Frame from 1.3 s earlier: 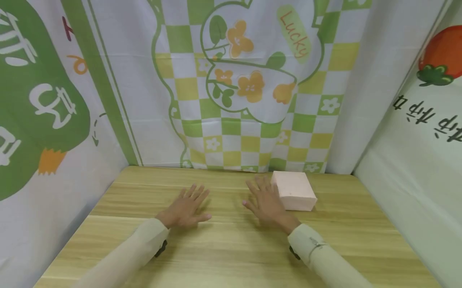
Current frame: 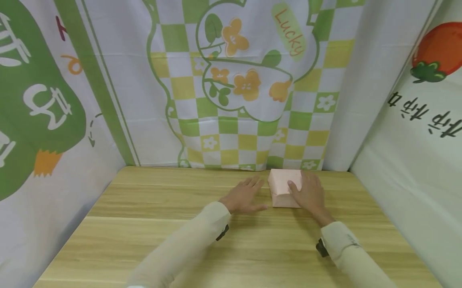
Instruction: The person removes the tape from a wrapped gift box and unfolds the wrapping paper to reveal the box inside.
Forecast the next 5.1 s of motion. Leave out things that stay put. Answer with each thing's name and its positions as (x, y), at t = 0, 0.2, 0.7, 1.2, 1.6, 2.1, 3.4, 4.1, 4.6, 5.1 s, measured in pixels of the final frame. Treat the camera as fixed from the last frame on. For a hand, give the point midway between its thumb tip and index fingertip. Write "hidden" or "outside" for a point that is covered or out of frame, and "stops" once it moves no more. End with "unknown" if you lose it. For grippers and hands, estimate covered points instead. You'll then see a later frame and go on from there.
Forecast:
pink wrapped gift box: (288, 188) (288, 188) (288, 188) (287, 188) (286, 189) (280, 190) (259, 193) (245, 195) (236, 198) (231, 201)
left hand: (268, 192) (275, 192) (285, 194) (283, 192) (280, 192) (273, 194) (251, 201) (238, 200) (228, 204) (223, 206)
right hand: (298, 175) (300, 175) (303, 182) (303, 184) (301, 185) (295, 187) (275, 190) (261, 193) (252, 197) (248, 198)

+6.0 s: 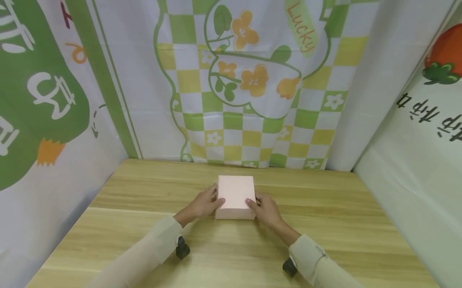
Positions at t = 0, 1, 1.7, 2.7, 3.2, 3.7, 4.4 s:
left hand: (225, 190) (224, 189) (226, 194) (226, 182) (226, 181) (230, 195) (229, 211)
right hand: (250, 196) (256, 193) (256, 196) (259, 186) (259, 184) (257, 194) (256, 206)

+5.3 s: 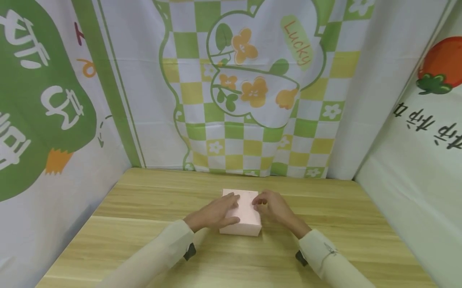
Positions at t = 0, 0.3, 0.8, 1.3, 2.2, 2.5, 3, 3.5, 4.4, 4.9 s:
pink wrapped gift box: (242, 213) (241, 213) (241, 213) (241, 213) (241, 213) (241, 213) (241, 213) (241, 213) (241, 220) (240, 223)
right hand: (257, 205) (257, 206) (257, 206) (257, 204) (259, 204) (262, 204) (267, 203) (270, 194) (256, 204) (255, 205)

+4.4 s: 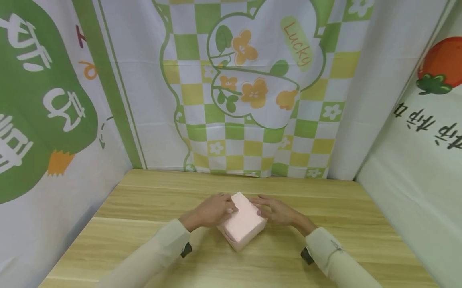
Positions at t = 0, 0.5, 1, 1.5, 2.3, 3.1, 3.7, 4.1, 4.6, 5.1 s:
right hand: (257, 205) (256, 205) (259, 200) (257, 209) (255, 216) (256, 217) (255, 215) (256, 216) stops

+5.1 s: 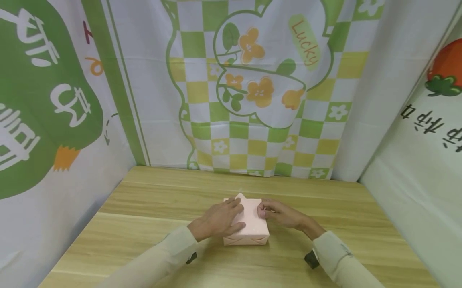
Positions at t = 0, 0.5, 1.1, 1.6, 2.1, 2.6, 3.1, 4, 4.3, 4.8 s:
right hand: (263, 214) (267, 212) (272, 212) (275, 210) (266, 206) (261, 211) (261, 210) (263, 214) (263, 219) (268, 219)

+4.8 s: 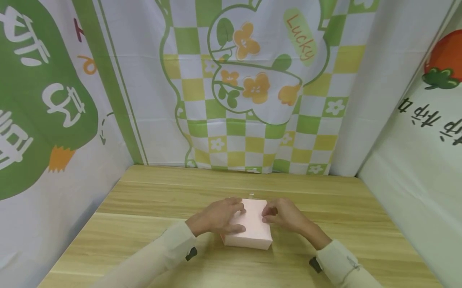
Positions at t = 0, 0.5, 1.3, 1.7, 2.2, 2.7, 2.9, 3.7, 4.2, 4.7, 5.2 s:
left hand: (248, 220) (247, 220) (247, 220) (247, 220) (247, 219) (247, 220) (247, 220) (243, 219) (238, 221) (235, 237) (229, 243)
right hand: (266, 217) (267, 217) (268, 213) (269, 214) (273, 214) (274, 215) (275, 215) (271, 214) (265, 231) (267, 237) (274, 244)

